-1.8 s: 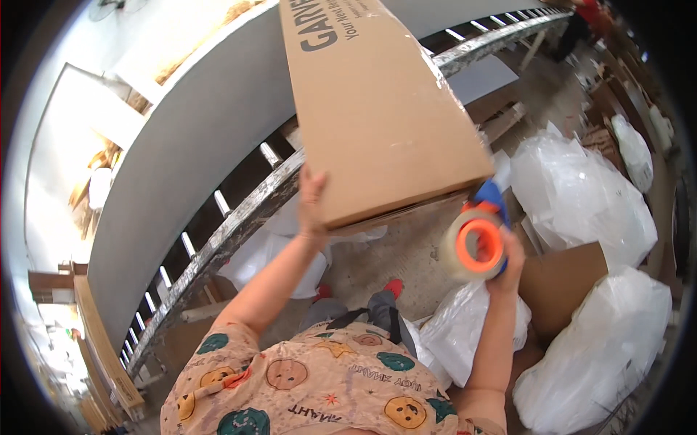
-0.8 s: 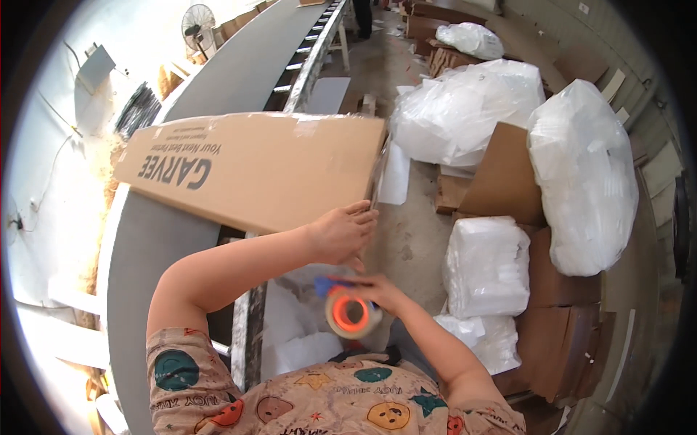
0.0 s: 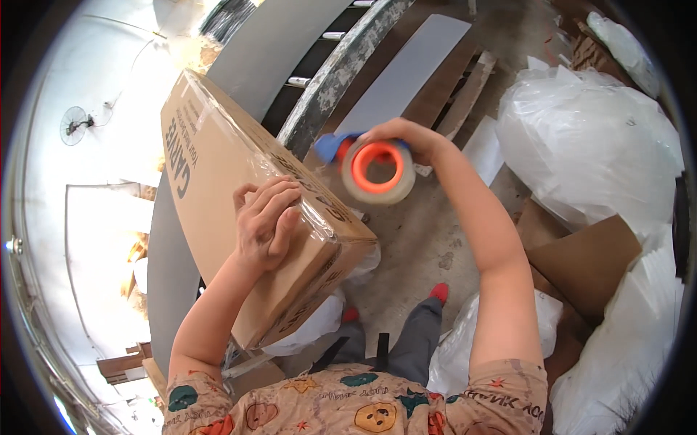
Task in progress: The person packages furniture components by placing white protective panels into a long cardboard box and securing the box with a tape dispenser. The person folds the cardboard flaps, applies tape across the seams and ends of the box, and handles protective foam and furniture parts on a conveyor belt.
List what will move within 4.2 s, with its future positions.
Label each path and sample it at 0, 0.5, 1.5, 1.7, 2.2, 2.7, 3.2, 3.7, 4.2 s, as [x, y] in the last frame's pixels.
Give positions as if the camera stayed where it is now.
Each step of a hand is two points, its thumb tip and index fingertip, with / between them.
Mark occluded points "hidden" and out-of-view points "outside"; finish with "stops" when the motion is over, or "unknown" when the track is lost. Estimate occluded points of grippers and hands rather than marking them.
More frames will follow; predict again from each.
long sealed Garvee cardboard box: [240, 185] [245, 193] [227, 211] [200, 198] [205, 147] [199, 202] stops
blue and orange tape dispenser: [370, 165] [380, 303] [336, 386] [367, 387] [425, 415] [367, 412] [393, 426] [514, 332] [507, 200]
left hand: [291, 209]/[295, 194] [310, 196]/[313, 184] [319, 361]/[343, 364] [344, 253]/[337, 218] [325, 150]/[295, 136] [459, 376]/[473, 366] [413, 269]/[410, 252] [432, 205]/[424, 201] [367, 181]/[368, 188]
right hand: [366, 144]/[359, 156] [384, 317]/[389, 280] [343, 388]/[353, 375] [378, 394]/[387, 380] [427, 426]/[435, 410] [361, 422]/[369, 412] [387, 434]/[395, 423] [518, 341]/[506, 323] [509, 204]/[499, 206]

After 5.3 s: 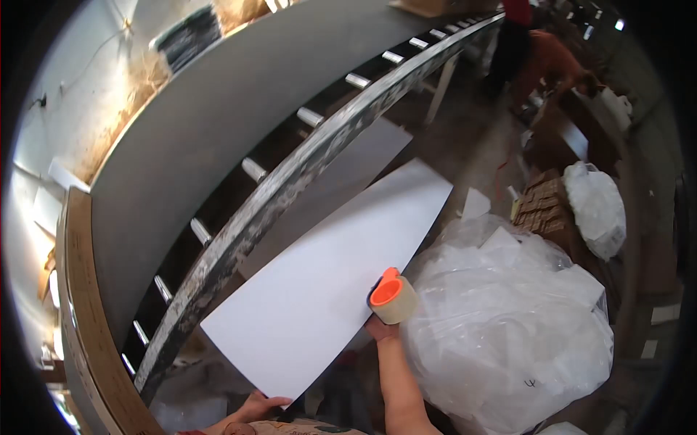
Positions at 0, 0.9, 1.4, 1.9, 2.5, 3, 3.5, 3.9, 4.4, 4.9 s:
blue and orange tape dispenser: [392, 296] [329, 62] outside outside outside outside outside outside [484, 31] [505, 26]
long white foam panel: [327, 277] [322, 7] outside [490, 1] outside outside outside outside [441, 17] [460, 12]
long Garvee cardboard box with lid flap: [427, 7] [427, 7] [427, 7] [427, 7] outside outside outside [401, 21] [424, 17] [425, 23]
left hand: [289, 399]/[286, 382] [301, 188]/[306, 193] [410, 74]/[403, 76] [409, 0]/outside outside outside outside outside outside outside
right hand: [390, 299]/[377, 289] [353, 17]/[347, 14] outside outside outside outside outside outside [492, 13]/[491, 15] [507, 20]/[506, 19]

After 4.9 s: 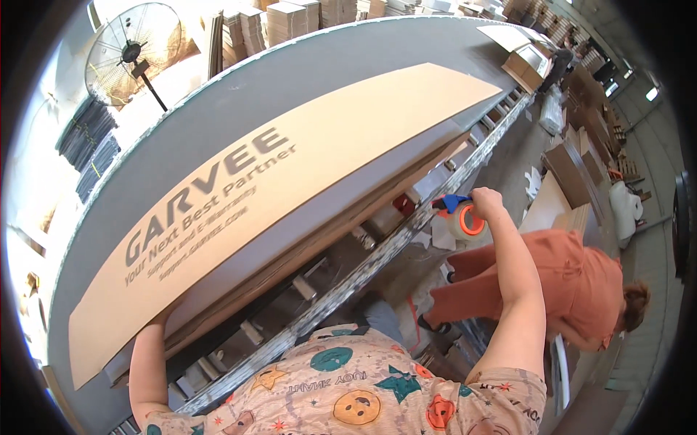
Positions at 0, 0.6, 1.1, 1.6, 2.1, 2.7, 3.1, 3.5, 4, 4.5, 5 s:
blue and orange tape dispenser: [465, 216] hidden hidden [410, 206] [410, 206] [410, 206] [410, 206] [410, 206] [430, 182] [464, 270] [401, 233]
long Garvee cardboard box with lid flap: [267, 207] [357, 149] [323, 173] [281, 194] [260, 227] [293, 190] [301, 179] [309, 180] [293, 201] [259, 235] [228, 261]
left hand: [181, 274]/[173, 254] [305, 256]/[280, 247] [299, 243]/[278, 224] [352, 240]/[348, 219] [350, 236]/[342, 228] [355, 233]/[344, 204] [354, 235]/[342, 190] [353, 241]/[339, 199] [357, 238]/[353, 200] [360, 223]/[358, 193] [350, 226]/[347, 208]
right hand: [473, 210]/[473, 203] [441, 123]/[435, 115] [433, 170]/[422, 162] [391, 169]/[382, 159] [379, 207]/[347, 197] [279, 138]/[276, 122] [305, 170]/[294, 171] [411, 135]/[398, 127] [426, 160]/[412, 155] [477, 260]/[468, 254] [396, 245]/[398, 211]

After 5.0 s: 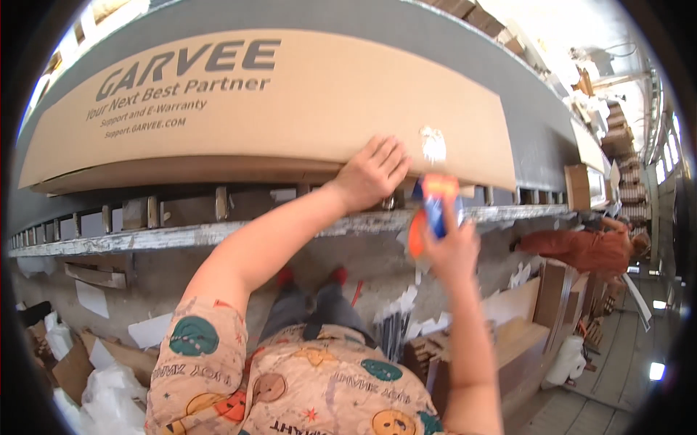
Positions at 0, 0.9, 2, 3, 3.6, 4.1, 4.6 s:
blue and orange tape dispenser: [436, 217] [372, 266] [245, 299] [204, 271] [189, 291] [187, 181] [165, 171]
long Garvee cardboard box with lid flap: [261, 114] [210, 110] [175, 119] [170, 117] [170, 117] [156, 117] [148, 118]
left hand: [396, 176]/[406, 158] [204, 163]/[197, 122] [184, 164]/[186, 143] [163, 236]/[166, 227] [123, 206]/[126, 205] [177, 103]/[186, 98] [172, 133]/[197, 99]
right hand: [421, 224]/[447, 197] [386, 253]/[377, 248] [260, 292]/[252, 283] [206, 276]/[206, 235] [168, 302]/[190, 257] [152, 191]/[183, 159] [146, 169]/[181, 142]

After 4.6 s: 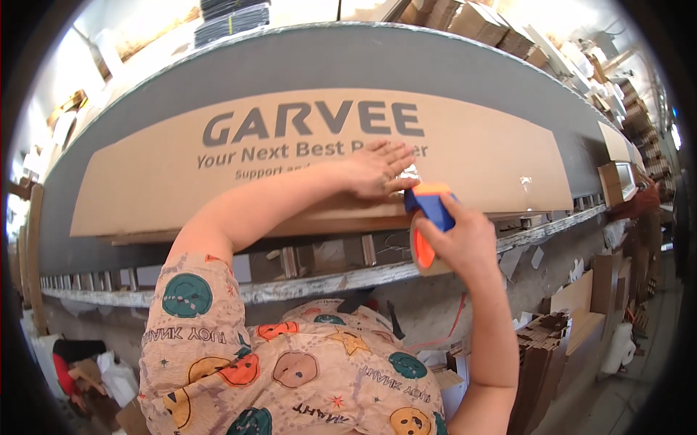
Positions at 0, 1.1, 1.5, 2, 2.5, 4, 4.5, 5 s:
blue and orange tape dispenser: [431, 223] [407, 270] [387, 253] [395, 309] [270, 117] [243, 137] [268, 264] [172, 246]
long Garvee cardboard box with lid flap: [321, 163] [311, 179] [300, 176] [271, 178] [213, 185] [177, 185] [150, 198] [143, 198]
left hand: [408, 188]/[406, 155] [383, 216]/[384, 171] [396, 227]/[385, 170] [382, 221]/[382, 196] [209, 235]/[178, 222] [168, 241]/[158, 209] [166, 234]/[155, 210] [159, 235]/[157, 220]
right hand: [424, 222]/[444, 199] [393, 276]/[414, 251] [379, 241]/[392, 229] [396, 304]/[368, 281] [275, 92]/[282, 87] [238, 133]/[263, 127] [262, 267]/[275, 239] [159, 237]/[174, 213]

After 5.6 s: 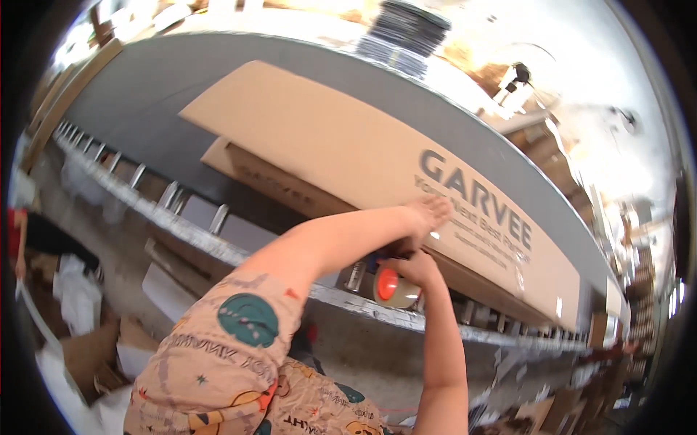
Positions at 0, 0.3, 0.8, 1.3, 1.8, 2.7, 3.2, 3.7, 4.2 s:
blue and orange tape dispenser: [394, 279] [379, 301] [283, 90] [251, 203] [297, 260] [255, 171] [265, 151] [413, 250] [551, 330]
long Garvee cardboard box with lid flap: [419, 190] [381, 177] [311, 144] [315, 139] [319, 161] [324, 154] [351, 151] [405, 185] [485, 254]
left hand: [407, 243]/[444, 212] [300, 187]/[318, 153] [264, 166]/[266, 142] [269, 166]/[283, 144] [254, 187]/[262, 194] [210, 130]/[207, 141] [232, 130]/[208, 111] [286, 136]/[247, 142] [475, 247]/[433, 244]
right hand: [386, 260]/[395, 253] [372, 285]/[383, 275] [266, 77]/[297, 93] [242, 181]/[262, 193] [298, 273]/[321, 228] [268, 203]/[256, 158] [218, 168]/[218, 148] [420, 281]/[421, 252] [543, 343]/[552, 327]

